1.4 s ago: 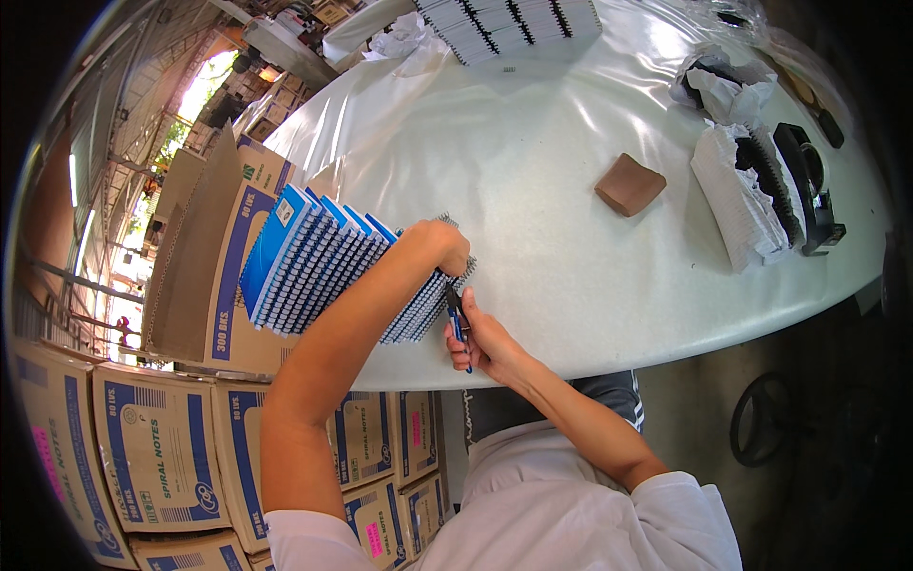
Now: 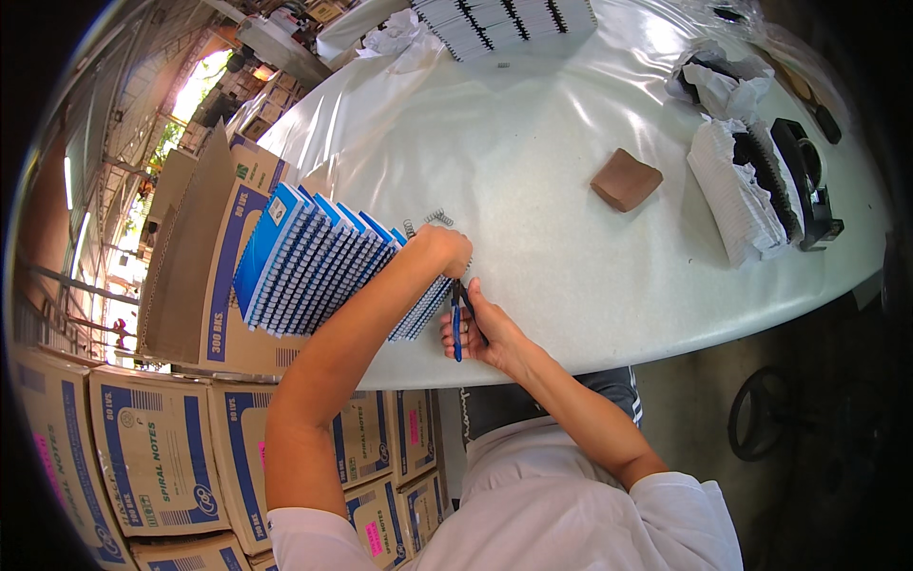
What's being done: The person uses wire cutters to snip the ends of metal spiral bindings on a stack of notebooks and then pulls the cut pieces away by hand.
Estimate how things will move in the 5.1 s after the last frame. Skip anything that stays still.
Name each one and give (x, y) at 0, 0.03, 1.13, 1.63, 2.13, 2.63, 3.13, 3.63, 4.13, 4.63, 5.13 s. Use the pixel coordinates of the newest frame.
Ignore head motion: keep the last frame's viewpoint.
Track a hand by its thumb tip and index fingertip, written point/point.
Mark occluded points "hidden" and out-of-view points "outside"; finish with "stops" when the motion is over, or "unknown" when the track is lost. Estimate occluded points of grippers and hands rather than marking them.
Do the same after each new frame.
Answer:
blue-handled wire cutters: (459, 310) (459, 310) (462, 307) (461, 308) (467, 303) (629, 245) (596, 243) stops
bunch of black spiral wire clippings: hidden hidden hidden hidden hidden (443, 219) (479, 271) (507, 247) (537, 221) (736, 63) hidden
left hand: (451, 267)/(451, 257) (451, 267)/(452, 257) (454, 269)/(457, 246) (460, 270)/(462, 245) (465, 271)/(467, 253) (476, 265)/(485, 227) (494, 340)/(476, 306) (492, 339)/(486, 310) (527, 322)/(512, 281) (542, 306)/(531, 264) (528, 313)/(524, 274)
right hand: (475, 275)/(447, 320) (475, 275)/(447, 320) (475, 271)/(449, 314) (475, 271)/(449, 319) (475, 270)/(461, 313) (546, 250)/(564, 211) (440, 253)/(435, 255) (508, 324)/(507, 304) (528, 227)/(536, 218) (720, 56)/(734, 55) (575, 238)/(564, 207)

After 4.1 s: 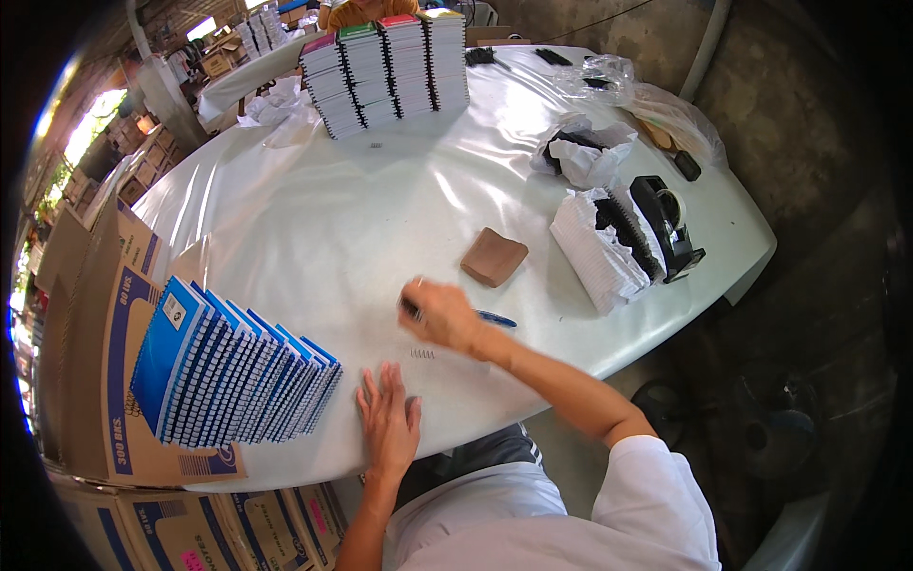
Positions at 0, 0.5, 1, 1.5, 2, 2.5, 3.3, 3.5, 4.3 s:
blue-handled wire cutters: (488, 317) (488, 317) (488, 317) (488, 317) (460, 330) (426, 353) (430, 376) (430, 376) (439, 373)
stack of blue spiral notebooks: (225, 374) (225, 374) (225, 374) (225, 374) (214, 374) (219, 356) (224, 346) (231, 338) (235, 330)
bunch of black spiral wire clippings: (411, 307) (596, 130) hidden hidden hidden hidden hidden hidden hidden
left hand: (414, 402)/(393, 366) (425, 385)/(408, 347) (414, 394)/(404, 359) (324, 449)/(277, 441) (324, 432)/(293, 427) (307, 421)/(282, 409) (320, 393)/(246, 415) stops
right hand: (402, 313)/(409, 304) (581, 125)/(595, 122) (448, 318)/(435, 290) (539, 144)/(529, 124) (469, 344)/(467, 310) (455, 362)/(424, 352) (429, 373)/(380, 345) (355, 372)/(326, 330) (473, 373)/(427, 355)

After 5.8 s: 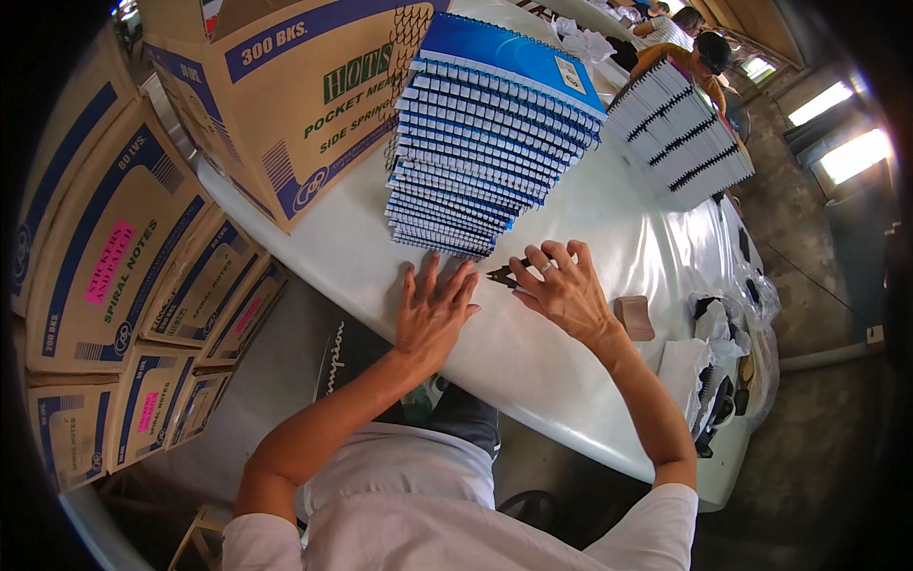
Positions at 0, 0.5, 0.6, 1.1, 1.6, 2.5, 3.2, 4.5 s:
blue-handled wire cutters: (516, 276) (522, 277) (520, 276) (523, 267) (527, 233) (508, 242) (518, 255) (520, 241)
left hand: (473, 311)/(474, 275) (469, 305)/(476, 273) (467, 304)/(473, 270) (431, 255)/(373, 186) (442, 251)/(378, 186) (438, 253)/(378, 184) (466, 309)/(457, 271) (473, 297)/(475, 270)
right hand: (521, 292)/(518, 263) (526, 292)/(529, 266) (529, 288)/(526, 264) (529, 280)/(536, 251) (517, 191)/(502, 198) (468, 255)/(505, 226) (538, 261)/(524, 249) (520, 260)/(511, 251)

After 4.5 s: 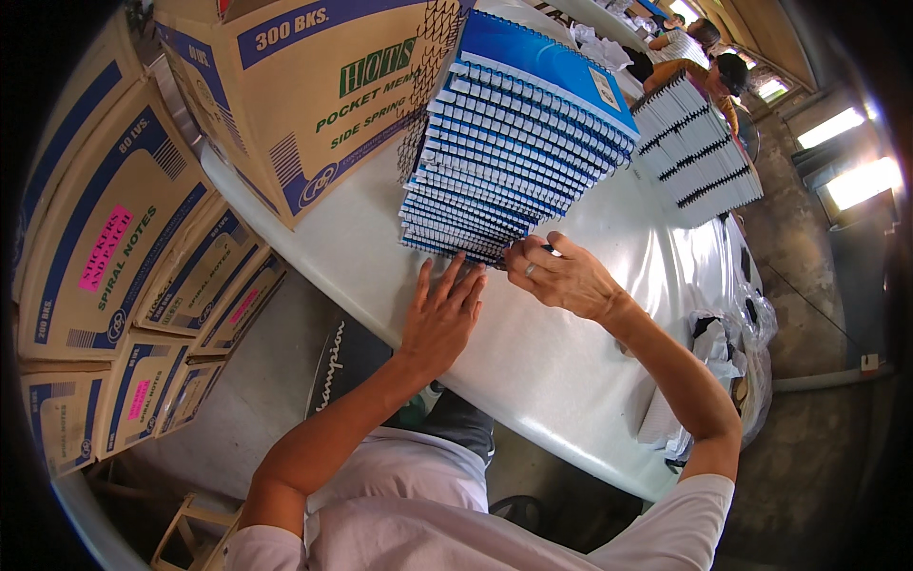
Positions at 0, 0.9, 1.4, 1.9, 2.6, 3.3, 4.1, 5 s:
left hand: (477, 305)/(481, 277) (478, 304)/(482, 276) (479, 305)/(483, 277) (477, 306)/(480, 279) (477, 300)/(481, 271) (437, 286)/(421, 232) (457, 242)/(395, 182) (461, 241)/(401, 181)
right hand: (528, 270)/(520, 262) (531, 276)/(528, 275) (528, 271)/(526, 275) (516, 290)/(517, 284) (544, 265)/(517, 253) (555, 274)/(540, 254) (553, 268)/(534, 248) (553, 262)/(529, 254)

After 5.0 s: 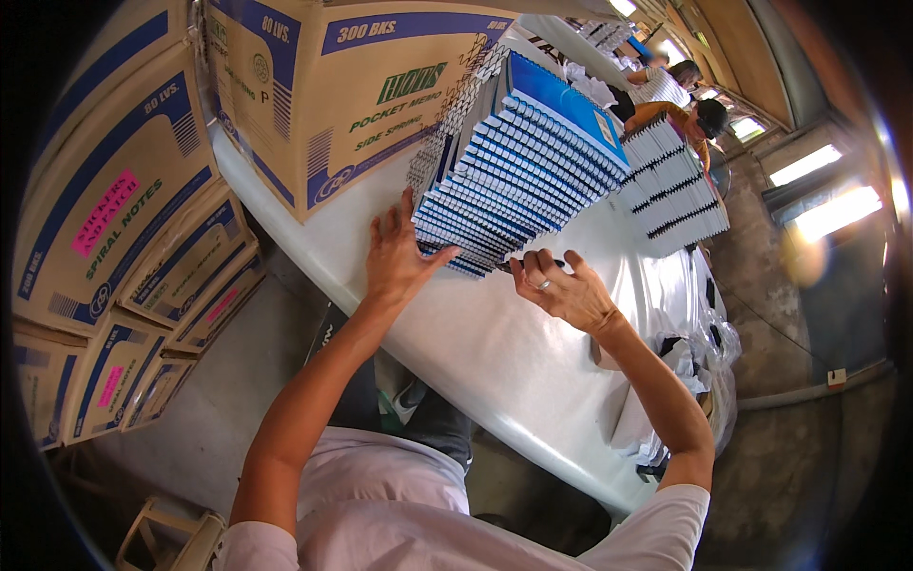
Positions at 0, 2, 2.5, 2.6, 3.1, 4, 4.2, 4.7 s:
blue-handled wire cutters: (525, 266) (520, 260) (534, 256) (534, 257) (534, 255) (538, 248) (539, 250) (542, 255)
left hand: (454, 251)/(403, 191) (453, 250)/(398, 189) (457, 244)/(399, 186) (458, 245)/(400, 186) (504, 245)/(493, 172) (622, 143)/(592, 124) stops
right hand: (538, 274)/(519, 265) (531, 282)/(525, 267) (549, 273)/(531, 254) (549, 272)/(530, 253) (545, 276)/(524, 261) (559, 263)/(538, 246) (555, 261)/(541, 248) (559, 268)/(547, 247)

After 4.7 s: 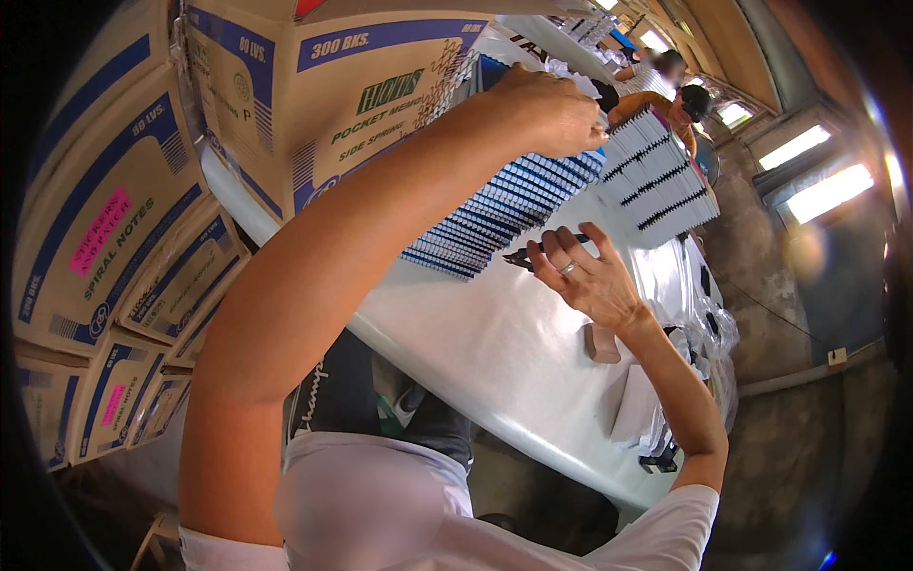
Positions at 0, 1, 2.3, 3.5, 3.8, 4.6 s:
blue-handled wire cutters: (531, 256) (512, 249) (532, 248) (532, 245) (551, 228) (550, 242)
right hand: (548, 267)/(534, 247) (534, 274)/(537, 259) (556, 259)/(528, 245) (561, 260)/(546, 236) (576, 244)/(549, 227) (572, 255)/(558, 233)

